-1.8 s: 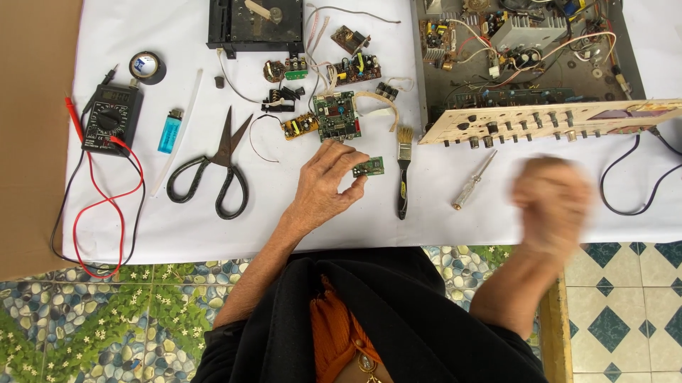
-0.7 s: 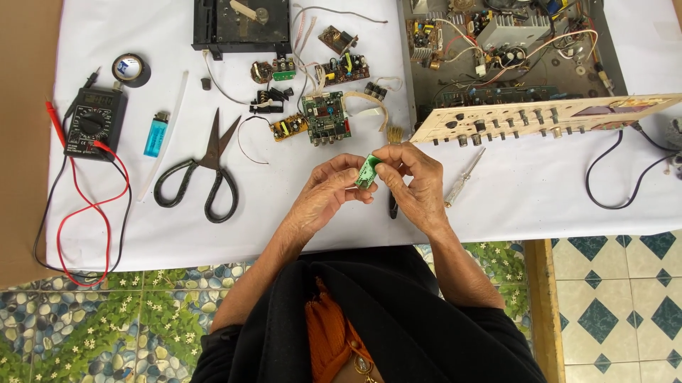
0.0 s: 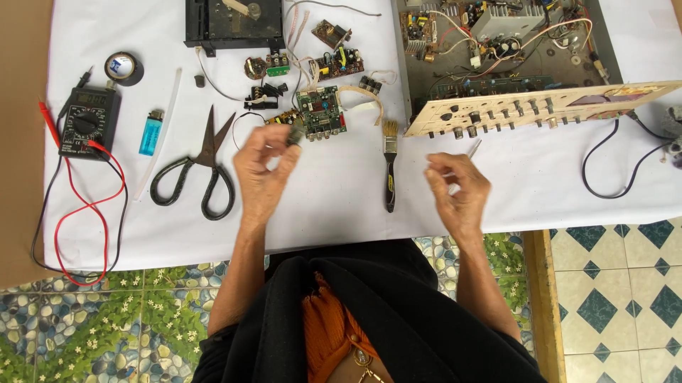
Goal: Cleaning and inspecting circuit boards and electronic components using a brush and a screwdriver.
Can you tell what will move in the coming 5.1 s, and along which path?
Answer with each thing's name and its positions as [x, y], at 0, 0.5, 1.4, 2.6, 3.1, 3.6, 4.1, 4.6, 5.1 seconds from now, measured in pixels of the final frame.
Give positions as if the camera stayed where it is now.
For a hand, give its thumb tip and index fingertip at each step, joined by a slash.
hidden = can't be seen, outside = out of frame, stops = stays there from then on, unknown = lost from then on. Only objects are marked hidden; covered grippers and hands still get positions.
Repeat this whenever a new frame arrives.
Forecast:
small green circuit board: [296, 133] [289, 117] [309, 127] [319, 133] [318, 134] [322, 147] [318, 121] [302, 76] [299, 71]
clear-handled tester screwdriver: [472, 151] [472, 151] [387, 159] [384, 158] [370, 158] [387, 145] [370, 125] [328, 60] [320, 39]
left hand: [303, 145]/[291, 126] [289, 124]/[279, 105] [295, 135]/[306, 126] [321, 142]/[309, 125] [314, 144]/[309, 125] [319, 156]/[310, 128] [312, 132]/[303, 105] [299, 88]/[287, 60] [292, 82]/[282, 54]
right hand: [428, 168]/[429, 158] [459, 198]/[445, 198] [427, 171]/[454, 162] [413, 180]/[417, 160] [394, 177]/[398, 157] [425, 159]/[419, 146] [399, 142]/[401, 126] [354, 77]/[364, 64] [354, 64]/[359, 57]

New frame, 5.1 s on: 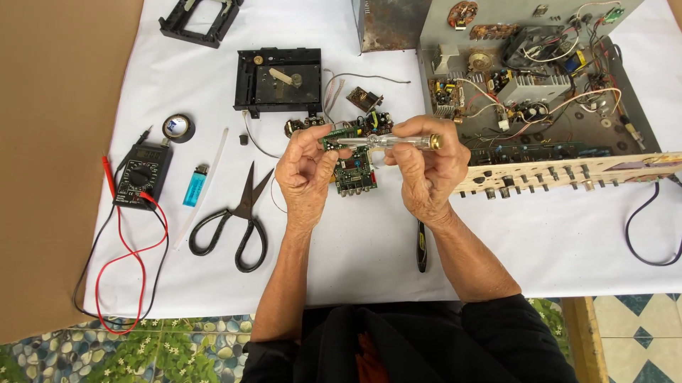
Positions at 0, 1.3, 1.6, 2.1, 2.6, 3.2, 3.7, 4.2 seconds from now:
small green circuit board: [341, 140] [354, 153] [359, 154] [355, 156] [353, 160] [359, 164] [363, 168] [366, 173]
clear-handled tester screwdriver: [384, 141] [416, 177] [410, 190] [399, 198] [414, 195] [411, 199] [413, 199] [419, 190]
left hand: [335, 150]/[326, 126] [349, 166]/[343, 143] [352, 162]/[347, 144] [349, 165]/[344, 146] [346, 171]/[341, 151] [351, 177]/[343, 153] [354, 180]/[350, 160] [359, 188]/[352, 166]
right hand: [399, 142]/[401, 133] [418, 181]/[420, 168] [407, 191]/[413, 180] [388, 197]/[397, 188] [418, 199]/[421, 191] [406, 202]/[414, 192] [408, 201]/[420, 191] [421, 188]/[429, 181]

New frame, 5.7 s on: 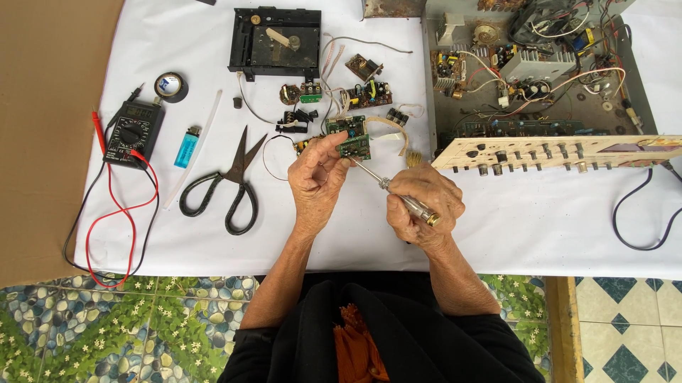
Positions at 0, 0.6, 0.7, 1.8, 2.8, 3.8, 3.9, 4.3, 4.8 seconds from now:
small green circuit board: [354, 147] [352, 148] [349, 146] [352, 157] [349, 173] [349, 184] stops
clear-handled tester screwdriver: [395, 190] [395, 197] [397, 196] [394, 188] [410, 208] [413, 213] [413, 213] [411, 213] [407, 212]
left hand: [348, 157]/[343, 134] [342, 159]/[342, 140] [341, 158]/[340, 138] [340, 163]/[338, 145] [340, 180]/[339, 159] [339, 191]/[338, 171] stops
right hand: [390, 195]/[394, 189] [382, 195]/[385, 188] [390, 193]/[389, 188] [391, 186]/[392, 187] [414, 208]/[411, 202] [420, 218]/[415, 210] [421, 220]/[416, 210] [420, 220]/[417, 211] [416, 218]/[415, 212]

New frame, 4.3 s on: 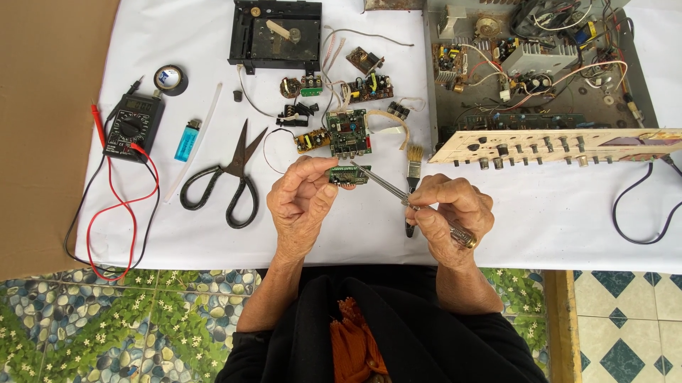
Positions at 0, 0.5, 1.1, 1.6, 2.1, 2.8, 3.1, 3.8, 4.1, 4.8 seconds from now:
small green circuit board: [348, 176] [346, 175] [335, 173] [351, 175] [352, 152] [352, 153] [351, 155] [350, 155] [346, 154] [342, 156]
clear-handled tester screwdriver: [412, 204] [409, 203] [395, 208] [417, 187] [407, 164] [405, 170] [404, 170] [400, 171] [397, 172] [401, 177]
left hand: [340, 181]/[339, 161] [338, 181]/[337, 159] [314, 166]/[315, 144] [353, 154]/[364, 148] [361, 129]/[378, 119] [349, 169]/[339, 144] [349, 167]/[340, 142] [345, 163]/[335, 142] [342, 164]/[334, 142] [339, 165]/[329, 143]
right hand: [421, 211]/[418, 203] [418, 209]/[417, 203] [388, 214]/[395, 205] [383, 162]/[376, 161] [371, 148]/[374, 154] [372, 152]/[375, 158] [371, 155]/[373, 158] [371, 155]/[371, 156] [368, 156]/[369, 157] [377, 161]/[372, 173]

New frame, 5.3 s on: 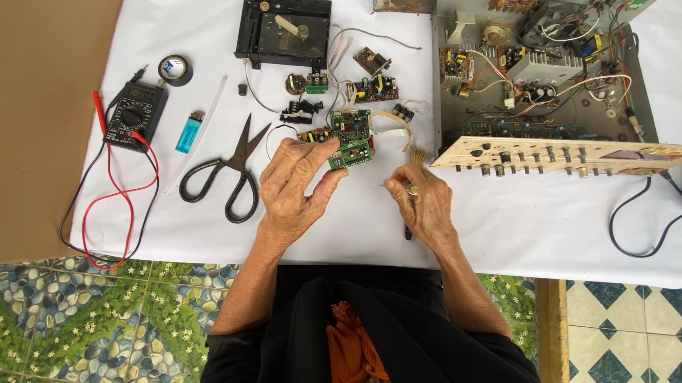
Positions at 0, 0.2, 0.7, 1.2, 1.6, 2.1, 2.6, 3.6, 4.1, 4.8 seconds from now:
clear-handled tester screwdriver: [408, 189] [409, 193] [410, 201] [441, 219] [429, 223] [419, 220] stops
right hand: [386, 178]/[394, 184] [394, 189]/[397, 191] [390, 193]/[392, 197] [460, 239]/[446, 217] [440, 249]/[431, 223] [426, 243]/[418, 219] [424, 242]/[417, 218] stops

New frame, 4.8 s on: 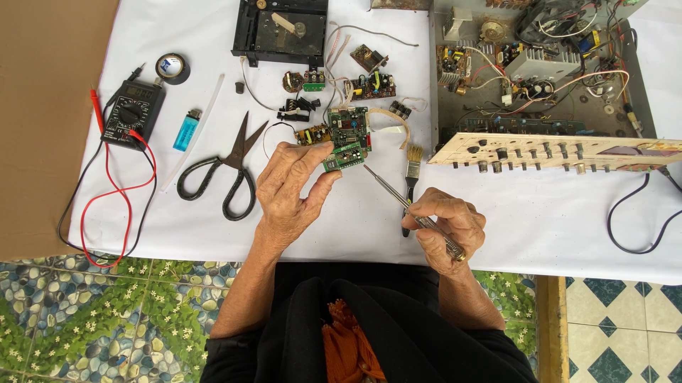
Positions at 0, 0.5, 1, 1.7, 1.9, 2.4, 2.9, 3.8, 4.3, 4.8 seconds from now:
small green circuit board: [344, 157] [337, 155] [315, 144] [303, 138] [295, 139] [304, 139] [306, 135] [328, 134] [333, 140] [339, 141]
clear-handled tester screwdriver: [415, 212] [426, 208] [448, 205] [401, 192] [395, 183] [388, 185] stops
black-handled paintbrush: [410, 188] [410, 188] [410, 188] [410, 188] [410, 188] [410, 188] [410, 188] [416, 183] [425, 137] [403, 106]
left hand: [342, 168]/[332, 144] [335, 165]/[326, 142] [314, 155]/[302, 134] [301, 150]/[289, 131] [293, 151]/[280, 131] [304, 150]/[292, 131] [304, 146]/[292, 126] [325, 144]/[317, 123] [328, 150]/[323, 130] [333, 149]/[329, 133]
right hand: [421, 234]/[415, 211] [429, 226]/[424, 205] [433, 213]/[439, 199] [396, 208]/[390, 196] [389, 209]/[388, 190] [375, 226]/[379, 185] [425, 213]/[405, 199] [413, 209]/[409, 213] [456, 180]/[436, 196] [431, 161]/[419, 174]

